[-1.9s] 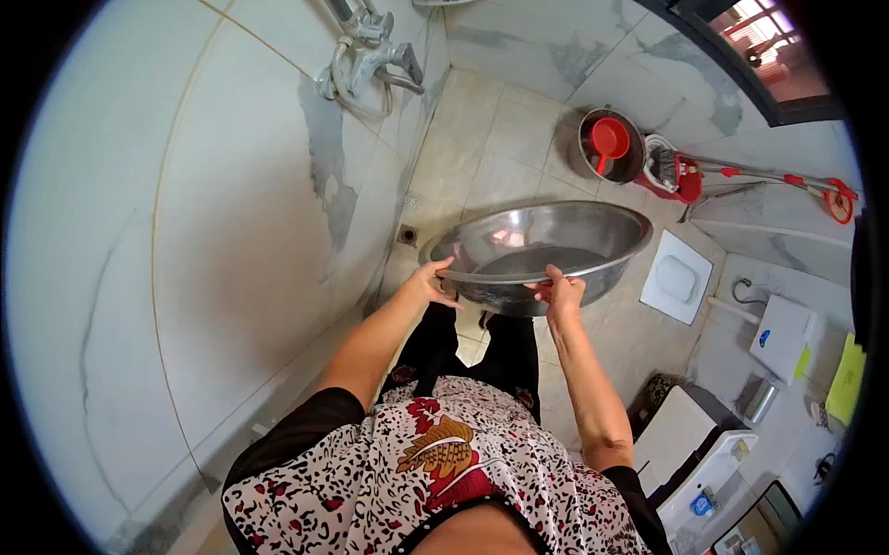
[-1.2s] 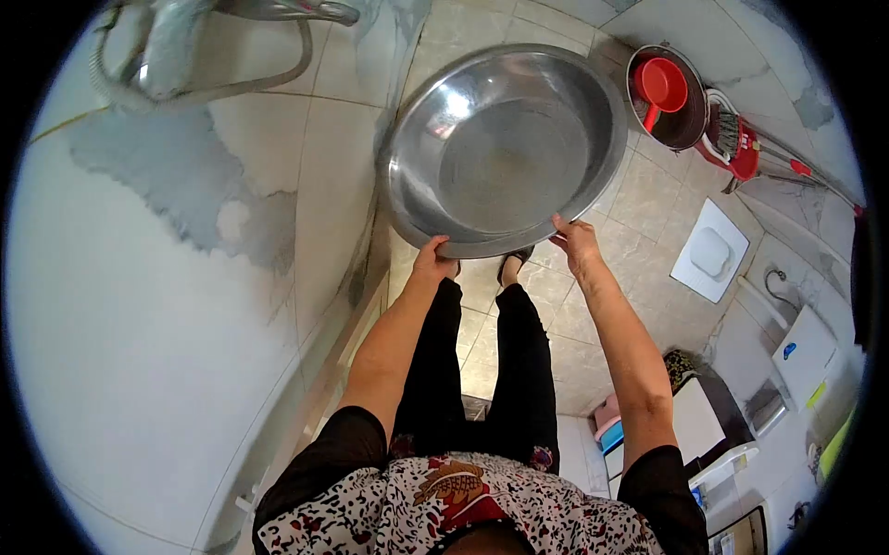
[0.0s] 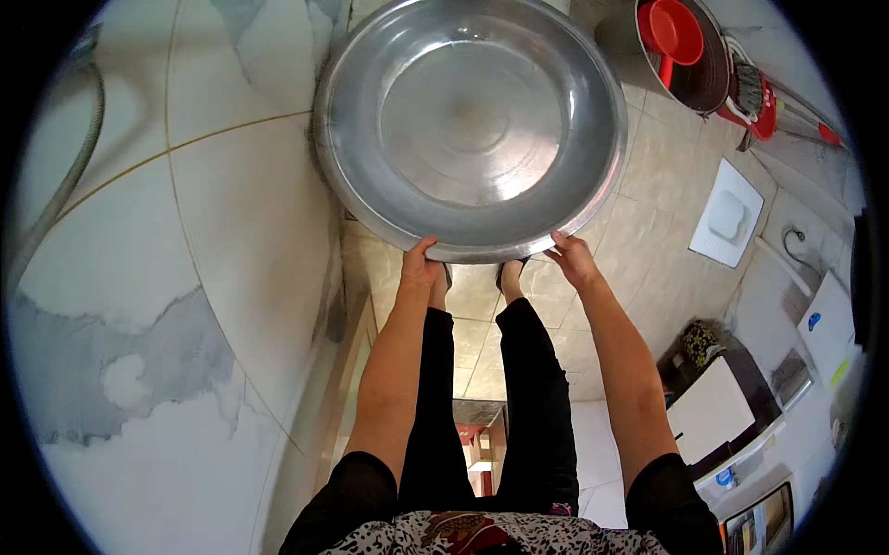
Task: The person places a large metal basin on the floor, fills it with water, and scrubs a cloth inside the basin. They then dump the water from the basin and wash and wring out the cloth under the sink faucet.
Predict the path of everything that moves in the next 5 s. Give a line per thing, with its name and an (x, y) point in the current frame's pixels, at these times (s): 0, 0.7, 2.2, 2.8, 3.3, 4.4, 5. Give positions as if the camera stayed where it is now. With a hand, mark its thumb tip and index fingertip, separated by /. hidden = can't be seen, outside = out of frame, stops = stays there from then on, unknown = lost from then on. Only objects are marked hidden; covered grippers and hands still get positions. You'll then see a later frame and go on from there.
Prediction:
large metal basin: (469, 122) (461, 126) (461, 104) stops
left hand: (433, 236)/(430, 226) (426, 234)/(426, 231) (464, 383)/(445, 372) (550, 425)/(570, 405) unknown
right hand: (554, 231)/(548, 229) (519, 236)/(516, 238) (645, 371)/(649, 366) (694, 390)/(686, 376) (785, 349)/(780, 337) unknown

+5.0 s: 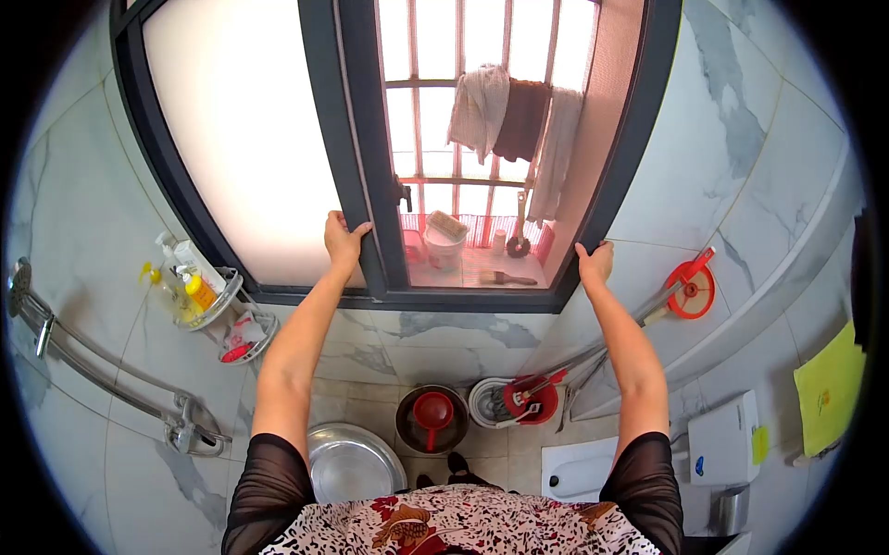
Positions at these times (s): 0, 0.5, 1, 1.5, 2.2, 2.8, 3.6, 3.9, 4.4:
dark-framed sliding window screen: (486, 146) (484, 150) (486, 148) (491, 186) (405, 153) (407, 147) (341, 150) (386, 210) (386, 210)
left hand: (369, 225)/(346, 217) (366, 223)/(341, 214) (367, 222)/(345, 216) (370, 219)/(344, 213) (304, 226)/(283, 219) (307, 225)/(288, 219) (274, 233)/(253, 222) (309, 278)/(289, 259) (370, 356)/(360, 331)
right hand: (579, 246)/(604, 243) (579, 245)/(603, 240) (580, 245)/(603, 238) (579, 243)/(600, 240) (519, 241)/(542, 234) (524, 241)/(546, 232) (537, 179)/(537, 186) (522, 138)/(541, 136) (520, 127)/(539, 128)

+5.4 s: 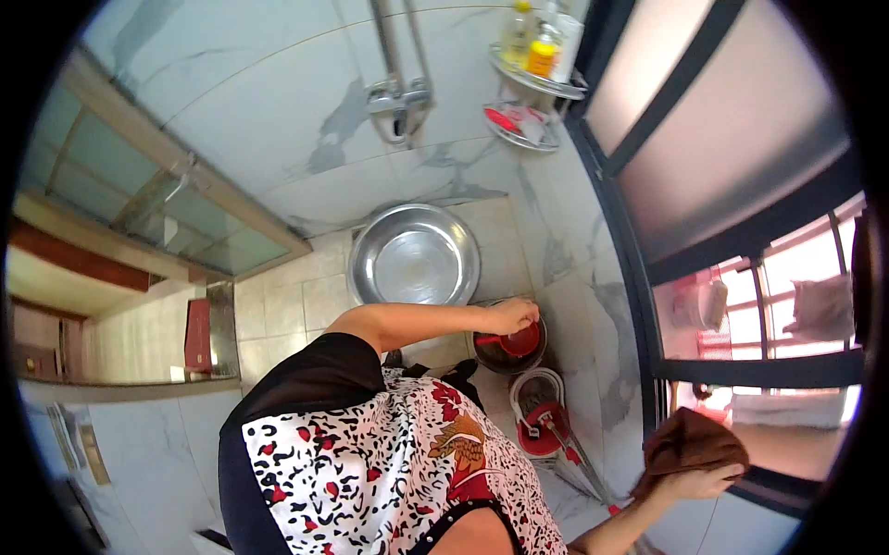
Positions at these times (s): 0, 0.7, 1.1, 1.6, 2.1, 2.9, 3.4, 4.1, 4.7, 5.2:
brown cloth: (690, 447) (454, 302) (406, 302) (396, 315) (318, 261) (336, 193) (323, 208) (314, 231) (310, 236) (341, 267)
left hand: (526, 322)/(533, 319) (360, 256)/(364, 249) (380, 185)/(379, 170) (390, 123)/(392, 125) (408, 81)/(403, 94) (397, 87)/(396, 91) (391, 90)/(403, 93) (406, 133)/(414, 127) (402, 132)/(415, 126) (338, 211)/(344, 211)
right hand: (741, 464)/(734, 458) (444, 291)/(463, 278) (408, 285)/(419, 280) (394, 294)/(406, 290) (323, 250)/(335, 253) (330, 185)/(341, 184) (319, 191)/(327, 192) (318, 217)/(322, 221) (313, 227)/(321, 230) (340, 266)/(349, 269)

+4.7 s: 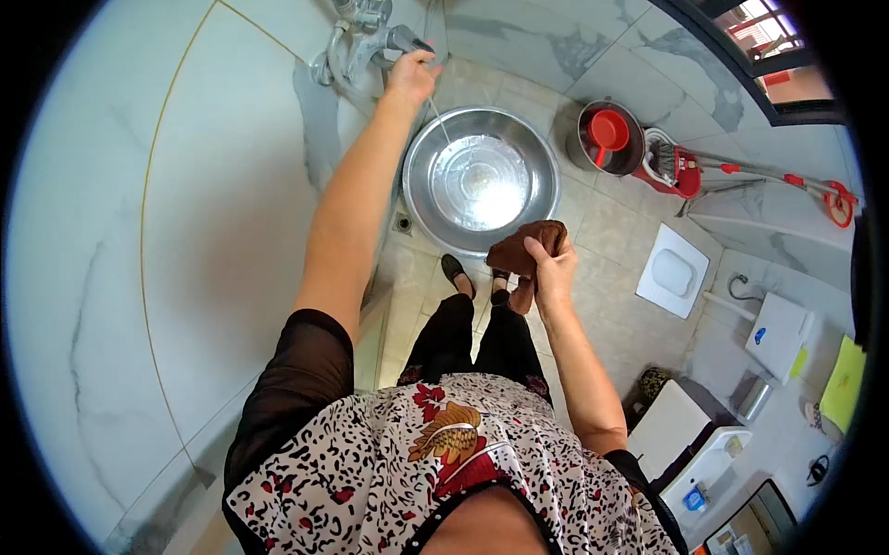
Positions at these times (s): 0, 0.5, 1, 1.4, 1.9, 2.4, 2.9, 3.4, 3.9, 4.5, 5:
brown cloth: (522, 253) (520, 242) (493, 172) (489, 174) (487, 159) (458, 209) (493, 174) (426, 192) (409, 158) (520, 127) (504, 155)
left hand: (433, 54)/(425, 40) (424, 215)/(418, 211) (433, 231)/(424, 219) (416, 207)/(407, 192) (415, 195)/(397, 187) (416, 194)/(398, 185) (413, 193)/(398, 186) (416, 204)/(403, 200) (411, 192)/(399, 189) stops
right hand: (531, 238)/(537, 230) (527, 240)/(532, 233) (498, 189)/(515, 181) (483, 210)/(491, 193) (480, 161)/(492, 153) (458, 225)/(451, 214) (481, 173)/(492, 160) (420, 193)/(423, 184) (414, 161)/(401, 156) (518, 128)/(516, 115) (494, 159)/(502, 149)

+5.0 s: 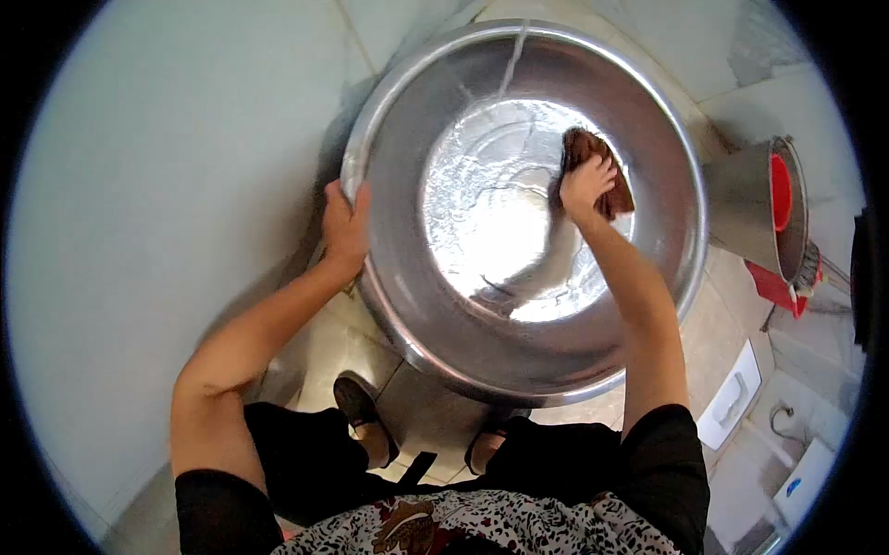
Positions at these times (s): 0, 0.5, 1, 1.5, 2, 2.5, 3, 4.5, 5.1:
large metal basin: (524, 211) (519, 217) (522, 223) (536, 226) (529, 214) (529, 214) (529, 214) (529, 214) (535, 223)
brown cloth: (597, 171) (411, 120) (391, 317) (637, 336) (643, 185) (477, 249) (595, 131) (621, 239) (608, 321)
left hand: (365, 186)/(349, 183) (326, 175)/(361, 173) (378, 208)/(347, 180) (370, 199)/(374, 153) (398, 210)/(400, 168) (502, 189)/(501, 157) (482, 171)/(474, 141) (447, 364)/(449, 335) (436, 383)/(493, 361)
right hand: (574, 172)/(596, 156) (407, 92)/(418, 83) (394, 357)/(392, 339) (660, 373)/(645, 372) (639, 202)/(642, 184) (488, 296)/(476, 284) (569, 155)/(574, 128) (598, 245)/(614, 224) (608, 318)/(601, 297)

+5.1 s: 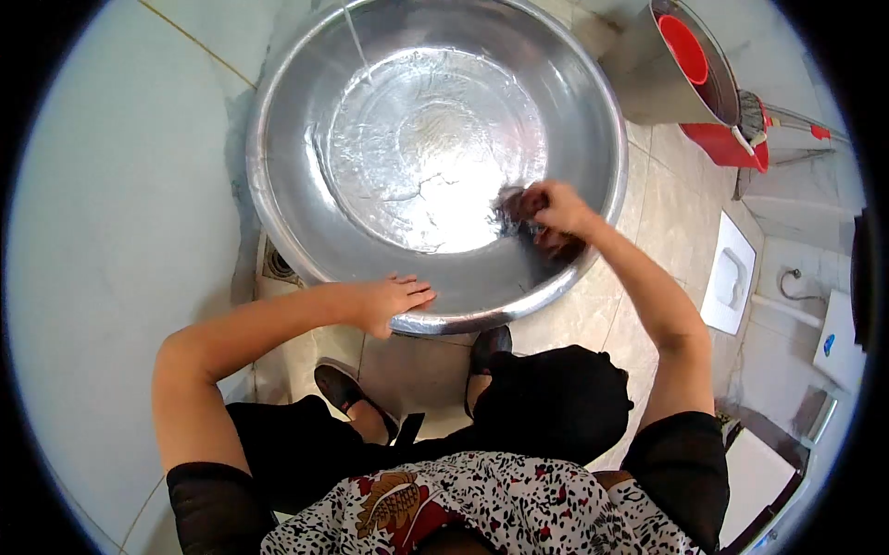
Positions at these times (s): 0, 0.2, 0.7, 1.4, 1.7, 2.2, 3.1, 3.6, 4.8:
large metal basin: (436, 155) (439, 153) (449, 155) (443, 145) (446, 140) (462, 132) (457, 148) (457, 146) (441, 160)
brown cloth: (542, 219) (622, 168) (631, 218) (617, 213) (576, 259) (603, 230) (469, 293) (433, 301) (459, 172)
left hand: (386, 332)/(435, 293) (392, 330)/(444, 299) (435, 331)/(484, 297) (380, 312)/(409, 272) (477, 302)/(482, 272) (374, 269)/(396, 240) (393, 278)/(405, 266) (337, 236)/(364, 220) (426, 189)/(416, 179)
right hand: (540, 215)/(526, 199) (631, 171)/(626, 145) (638, 211)/(622, 194) (619, 198)/(604, 190) (606, 248)/(566, 233) (628, 222)/(598, 205) (509, 259)/(475, 252) (484, 259)/(443, 255) (484, 145)/(469, 129)

